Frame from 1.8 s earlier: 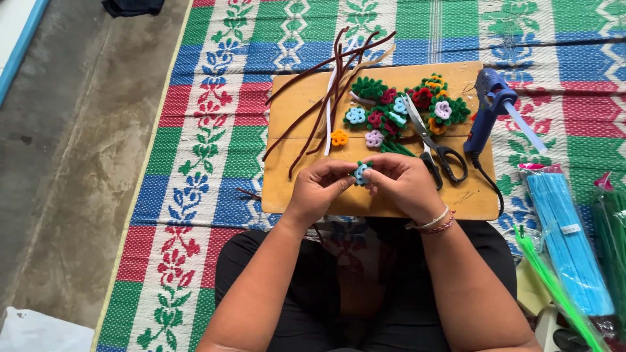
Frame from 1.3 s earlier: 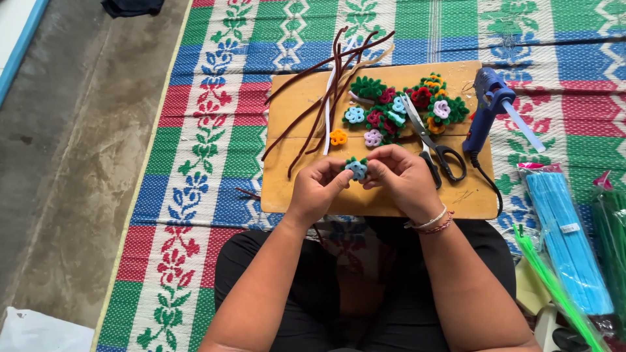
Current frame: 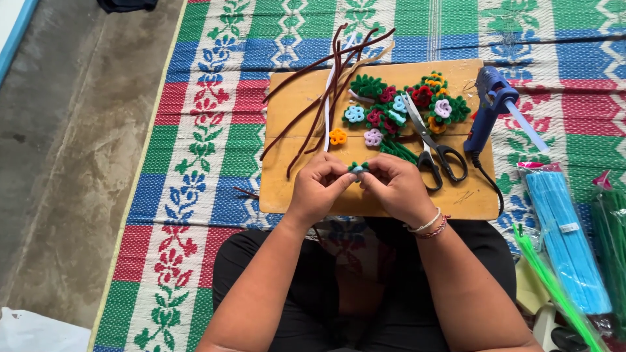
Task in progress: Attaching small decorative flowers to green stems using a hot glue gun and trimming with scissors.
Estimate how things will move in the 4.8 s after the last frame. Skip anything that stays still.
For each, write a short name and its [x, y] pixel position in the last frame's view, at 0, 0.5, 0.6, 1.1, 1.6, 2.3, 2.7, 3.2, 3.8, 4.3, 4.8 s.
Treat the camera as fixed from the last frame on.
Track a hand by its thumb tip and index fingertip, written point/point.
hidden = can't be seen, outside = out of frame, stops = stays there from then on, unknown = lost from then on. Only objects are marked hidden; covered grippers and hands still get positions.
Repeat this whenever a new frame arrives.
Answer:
light blue pipe-cleaner flower with green leaves: [358, 169] [361, 160] [362, 159] [368, 160] [374, 163] [366, 173] [391, 148] [399, 103] stops
lilac pipe-cleaner flower: [373, 137] [373, 137] [373, 137] [373, 137] [373, 137] [373, 137] [373, 137] [371, 141] [369, 158] [367, 175] [367, 175]
left hand: [354, 176]/[350, 171] [339, 160]/[344, 158] [341, 162]/[345, 163] [347, 167]/[347, 167] [347, 171]/[346, 167] [346, 169]/[347, 166] [346, 174]/[334, 168] [333, 169]/[332, 159] [341, 165]/[345, 164] [351, 169]/[351, 176] [364, 171]/[369, 153]
right hand: [364, 176]/[359, 173] [367, 166]/[367, 156] [365, 166]/[369, 155] [378, 165]/[379, 160] [377, 165]/[376, 160] [362, 179]/[368, 163] [397, 141]/[402, 141] [365, 153]/[370, 143] [349, 167]/[341, 155] [573, 166]/[594, 167] [470, 132]/[483, 134]

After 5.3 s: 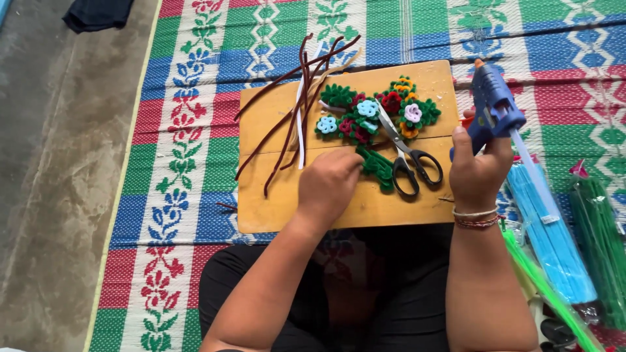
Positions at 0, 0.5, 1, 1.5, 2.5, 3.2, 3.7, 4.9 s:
blue hot glue gun: [494, 104] [388, 167] [377, 172] [377, 173] [377, 173] [375, 172] [483, 108] [443, 107]
small bent green pipe-cleaner piece: hidden [314, 140] [318, 143] [324, 148] [324, 149] [324, 148] [320, 157] [351, 177]
left hand: [359, 168]/[363, 160] [318, 141]/[314, 143] [312, 145]/[317, 150] [320, 154]/[321, 160] [323, 154]/[323, 159] [319, 150]/[323, 162] [315, 162]/[315, 165] [350, 178]/[342, 182]
right hand: [461, 130]/[469, 115] [371, 183]/[380, 188] [362, 183]/[378, 195] [369, 184]/[379, 198] [372, 188]/[386, 201] [371, 187]/[382, 198] [467, 141]/[465, 124] [353, 184]/[354, 173]

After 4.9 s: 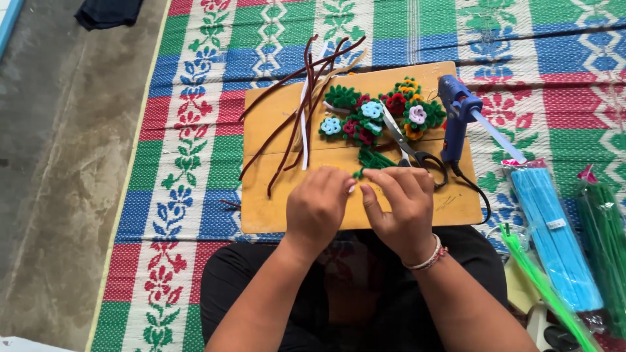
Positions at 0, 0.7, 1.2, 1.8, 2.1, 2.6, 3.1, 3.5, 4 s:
small bent green pipe-cleaner piece: [358, 175] hidden hidden [379, 176] [379, 175] [370, 179] [361, 183] stops
left hand: [357, 176]/[349, 180] [342, 176]/[339, 176] [346, 189]/[331, 184] [342, 195]/[331, 186] [346, 198]/[337, 191] [346, 190]/[345, 177] [350, 187]/[352, 179] [351, 188]/[353, 179] [354, 191]/[356, 184]
right hand: [360, 182]/[362, 171] [391, 176]/[385, 178] [392, 178]/[393, 174] [379, 180]/[388, 176] [382, 179]/[387, 175] [373, 181]/[377, 179] [368, 184]/[368, 182] stops

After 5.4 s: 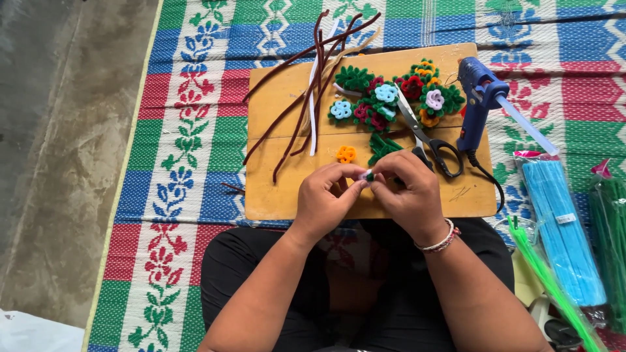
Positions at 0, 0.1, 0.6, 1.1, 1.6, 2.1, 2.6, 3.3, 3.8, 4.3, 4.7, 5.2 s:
blue hot glue gun: [480, 91] [480, 91] [480, 91] [480, 91] [480, 91] [480, 91] [480, 91] [480, 91] [480, 91] [480, 91] [480, 91] [483, 104]
small bent green pipe-cleaner piece: [370, 177] [369, 175] [366, 170] [365, 173] [364, 173] [364, 175] [363, 168] [358, 176] [364, 160] stops
left hand: [367, 182]/[367, 173] [365, 181]/[365, 170] [360, 176]/[362, 165] [360, 176]/[365, 167] [359, 176]/[363, 171] [361, 178]/[365, 175] [355, 178]/[355, 170] [336, 164]/[338, 147] [359, 170]/[359, 156] [379, 183]/[380, 173] [382, 191]/[382, 182] [382, 200]/[387, 189]
right hand: [373, 175]/[374, 173] [377, 173]/[374, 171] [369, 171]/[369, 167] [371, 172]/[371, 166] [368, 174]/[369, 165] [367, 176]/[367, 171] [372, 170]/[373, 156] [370, 178]/[365, 163] [453, 150]/[455, 144] [468, 145]/[470, 145] [484, 136]/[508, 118] [462, 133]/[475, 128]

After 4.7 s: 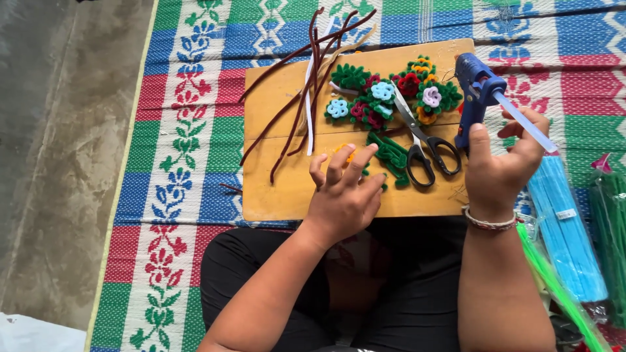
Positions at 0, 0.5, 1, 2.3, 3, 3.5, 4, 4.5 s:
blue hot glue gun: [478, 87] [477, 95] [510, 98] [498, 105] [412, 164] [408, 164] stops
small bent green pipe-cleaner piece: [383, 187] [388, 194] [395, 200] [383, 193] stops
left hand: [379, 185]/[378, 177] [379, 194]/[384, 183] [388, 202]/[386, 194] [382, 181]/[381, 177] [338, 149]/[317, 111] [339, 150]/[338, 138] [343, 155]/[341, 138] [345, 156]/[343, 138]
right hand: [481, 128]/[504, 109] [459, 126]/[472, 120] [480, 128]/[507, 106] [465, 132]/[487, 115] [405, 176]/[405, 166] [404, 175]/[401, 169] [402, 175]/[401, 177] [405, 175]/[404, 178]

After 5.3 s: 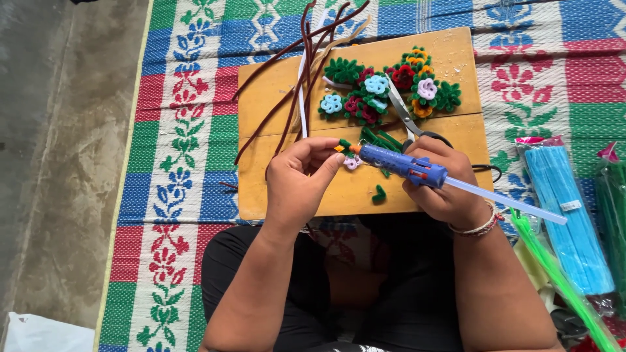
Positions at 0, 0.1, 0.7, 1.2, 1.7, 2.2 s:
blue hot glue gun: [405, 166] [405, 166] [405, 166] [405, 165] [421, 135] [503, 73]
right hand: [403, 173]/[406, 180] [402, 173]/[407, 181] [404, 173]/[408, 183] [405, 174]/[405, 181] [421, 166]/[429, 173] [479, 107]/[484, 97]

